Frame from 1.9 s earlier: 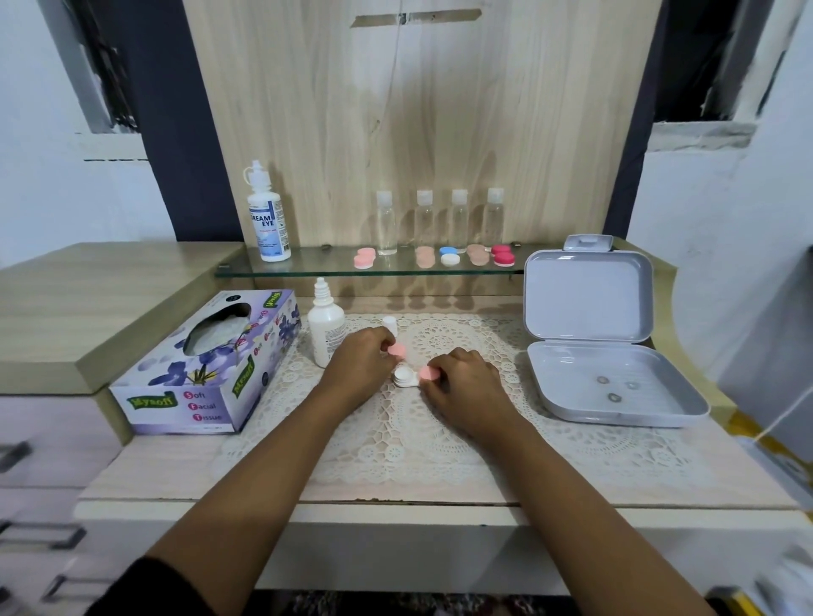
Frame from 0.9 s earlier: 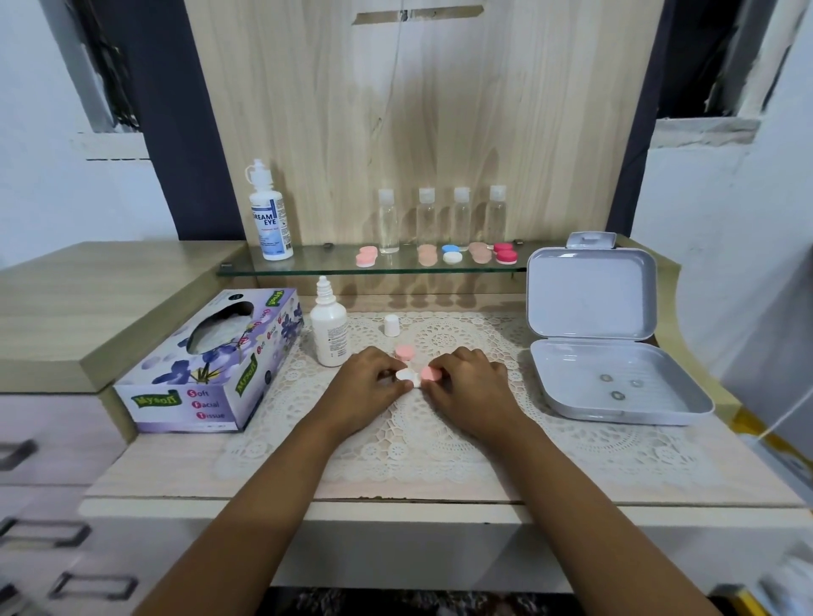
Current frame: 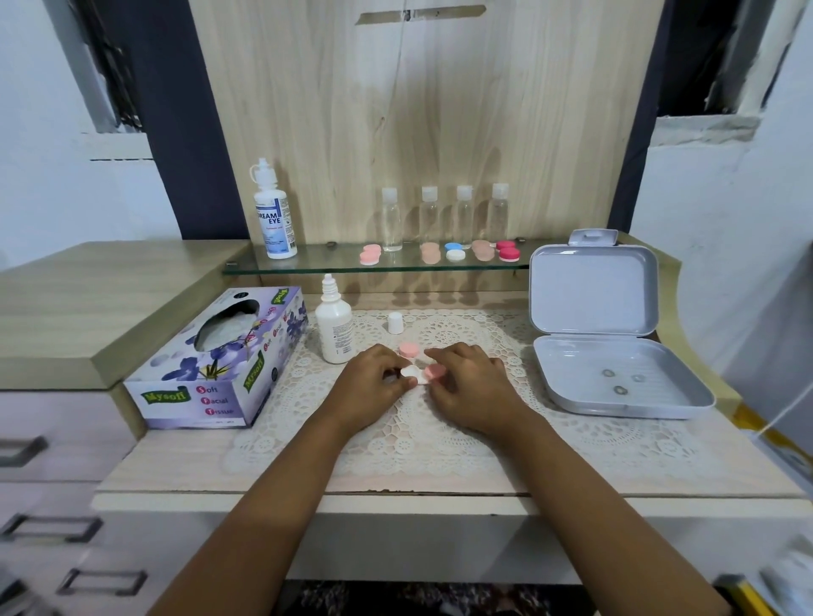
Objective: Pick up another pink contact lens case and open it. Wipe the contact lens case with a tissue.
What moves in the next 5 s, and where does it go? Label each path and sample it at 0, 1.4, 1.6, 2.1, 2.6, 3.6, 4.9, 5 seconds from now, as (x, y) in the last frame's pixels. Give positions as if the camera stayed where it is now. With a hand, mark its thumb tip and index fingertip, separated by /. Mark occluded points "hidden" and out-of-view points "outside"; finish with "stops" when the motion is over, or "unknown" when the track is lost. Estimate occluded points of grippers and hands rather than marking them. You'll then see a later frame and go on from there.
white contact lens case base: (420, 375) (423, 373) (423, 374) (455, 346) (576, 339) (570, 333) (431, 376) (431, 376)
pink lens case cap: (433, 371) (434, 349) stops
left hand: (416, 374)/(412, 360) (416, 375)/(414, 358) (415, 375)/(415, 357) (418, 375)/(410, 355) (418, 376)/(410, 354) (418, 375)/(410, 361) (394, 323)/(403, 306) (349, 301)/(355, 288)
right hand: (427, 374)/(425, 341) (434, 353)/(440, 354) (426, 382)/(433, 357) (462, 350)/(469, 339) (590, 349)/(594, 335) (583, 342)/(575, 319) (440, 381)/(447, 379) (441, 381)/(449, 380)

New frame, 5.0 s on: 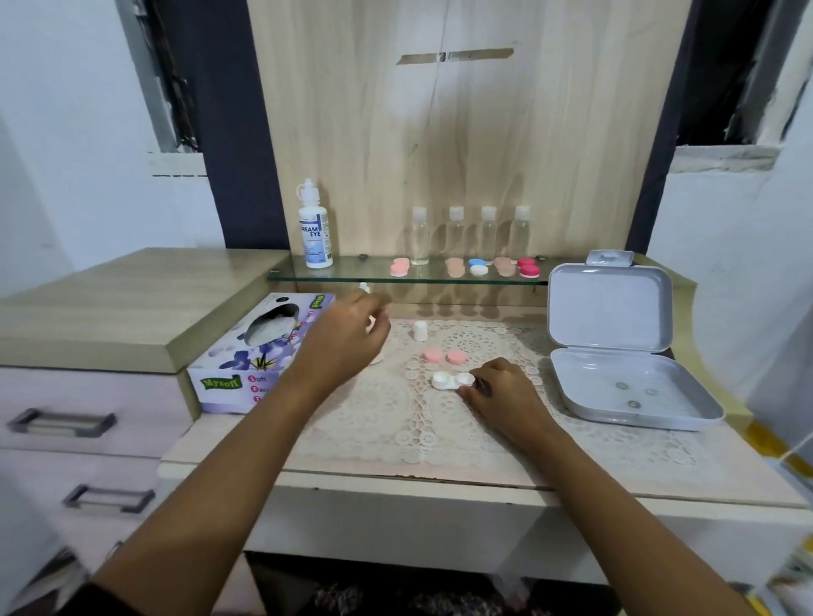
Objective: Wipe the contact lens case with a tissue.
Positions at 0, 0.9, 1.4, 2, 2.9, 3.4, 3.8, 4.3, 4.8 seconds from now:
white tissue: hidden (287, 325) (275, 319) (288, 303) (430, 365) (434, 375) (434, 382) stops
left hand: (383, 307)/(388, 295) (274, 330)/(286, 333) (270, 293)/(272, 297) (292, 291)/(285, 292) (441, 362)/(439, 361) (447, 371)/(439, 368) (438, 383)/(447, 371) stops

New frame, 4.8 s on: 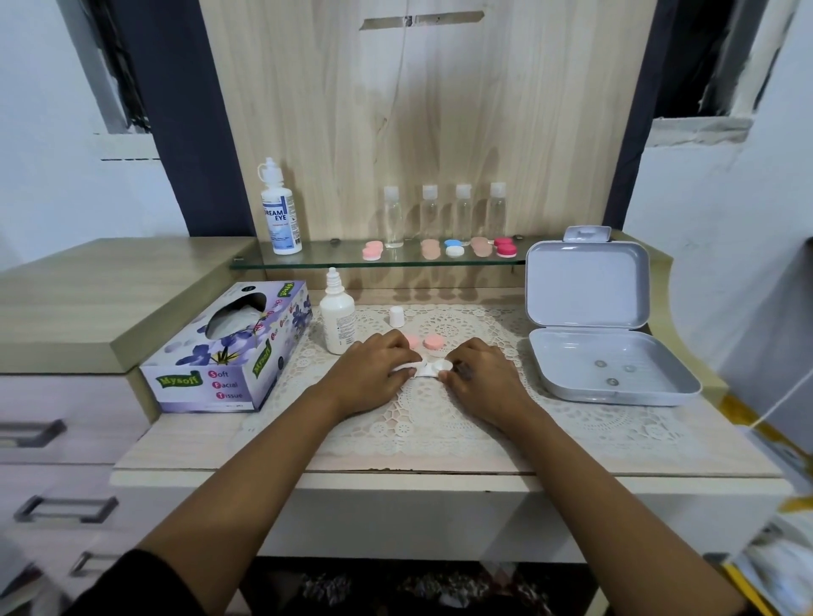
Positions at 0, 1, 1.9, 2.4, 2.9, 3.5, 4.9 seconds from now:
white tissue: (414, 368) (413, 367) (434, 354) (460, 348) (443, 358) stops
left hand: (413, 366)/(422, 355) (414, 368)/(419, 363) (436, 334)/(442, 341) (424, 363)/(424, 351) stops
right hand: (439, 368)/(442, 361) (439, 369)/(443, 361) (443, 345)/(442, 338) (460, 340)/(466, 332) (452, 354)/(447, 351) (442, 353)/(436, 348) (444, 356)/(434, 354)

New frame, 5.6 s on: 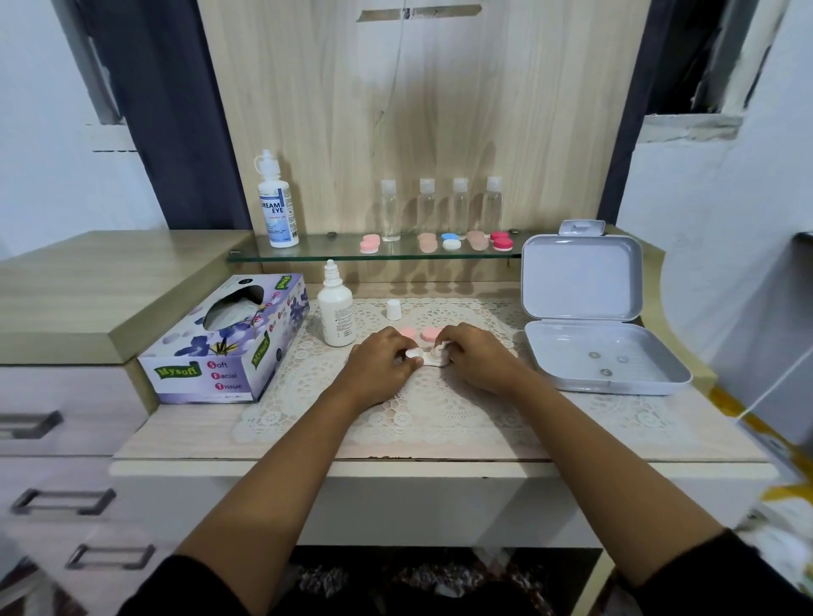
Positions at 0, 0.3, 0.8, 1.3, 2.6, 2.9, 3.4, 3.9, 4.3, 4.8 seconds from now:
white contact lens case base: (424, 356) (428, 354) (426, 351) (428, 337) (418, 345) (416, 344) (426, 337) (427, 343) (424, 357) (428, 356)
white tissue: (440, 352) (456, 334) (448, 337) (459, 315) (426, 339) (421, 339) (460, 324) (448, 337) (440, 349) (453, 341)
left hand: (422, 354)/(419, 346) (419, 351)/(421, 343) (417, 336)/(422, 336) (425, 351)/(421, 328) (426, 356)/(427, 330) (421, 352)/(425, 329) (420, 352)/(419, 324) (422, 346)/(422, 329) (412, 363)/(417, 354) (415, 363)/(415, 338)
right hand: (452, 344)/(434, 343) (469, 328)/(455, 323) (442, 338)/(440, 329) (463, 324)/(457, 307) (439, 349)/(427, 342) (437, 353)/(421, 347) (460, 325)/(457, 315) (448, 342)/(443, 329) (439, 358)/(436, 346) (453, 344)/(447, 337)

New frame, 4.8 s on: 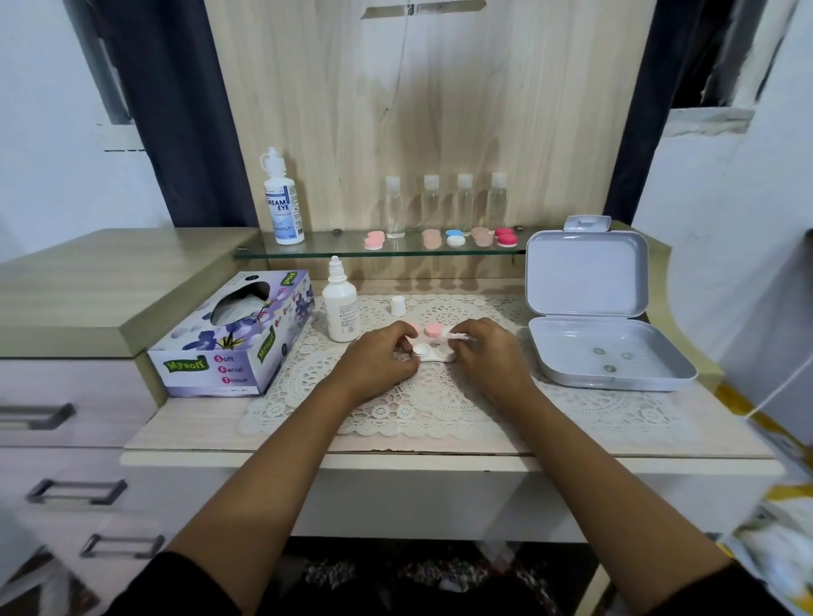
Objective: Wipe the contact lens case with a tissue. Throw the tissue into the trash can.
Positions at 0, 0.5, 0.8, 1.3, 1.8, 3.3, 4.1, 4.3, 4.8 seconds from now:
white tissue: (456, 337) (469, 327) (451, 323) (375, 344) (252, 390) outside hidden hidden hidden
left hand: (419, 358)/(418, 333) (401, 358)/(400, 344) (401, 372)/(404, 357) (349, 444)/(356, 430) (249, 511)/(262, 495) outside outside outside (81, 553)/(114, 510)
right hand: (457, 340)/(451, 333) (473, 330)/(465, 320) (457, 323)/(450, 313) (378, 346)/(372, 334) (250, 393)/(249, 379) outside (69, 615)/(69, 601) (28, 576)/(29, 563) (45, 431)/(41, 415)

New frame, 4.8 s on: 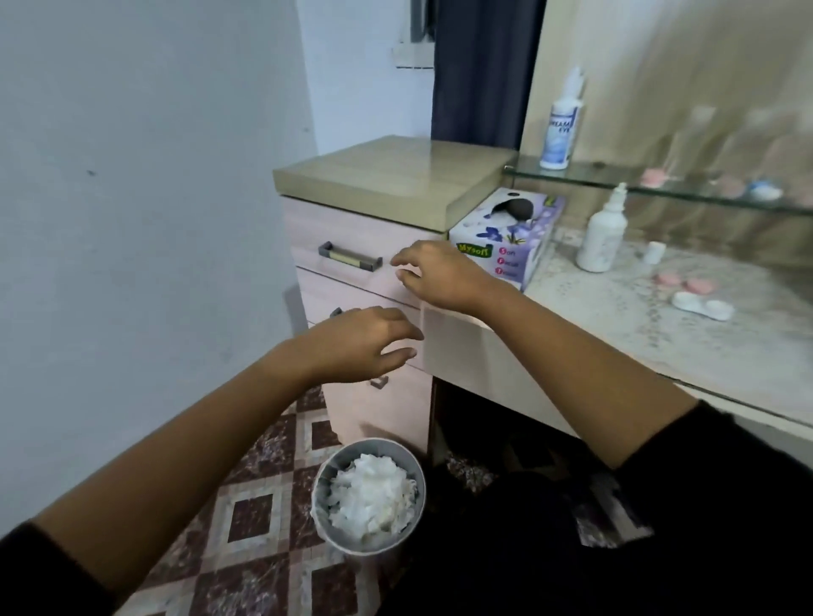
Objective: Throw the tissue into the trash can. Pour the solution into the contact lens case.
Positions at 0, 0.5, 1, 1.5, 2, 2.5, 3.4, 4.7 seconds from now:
small white solution bottle: (602, 235) (602, 235) (602, 235) (602, 235) (602, 235) (614, 233) (635, 271) (643, 270)
left hand: (417, 349)/(421, 334) (576, 303)/(580, 291) (667, 293)/(667, 274) (679, 302)/(673, 288) (630, 242)/(581, 201) (638, 248)/(610, 228) (616, 286)/(635, 254) (610, 270)/(645, 250)
right hand: (397, 266)/(388, 256) (587, 242)/(574, 235) (727, 279)/(719, 266) (709, 312)/(717, 306) stops

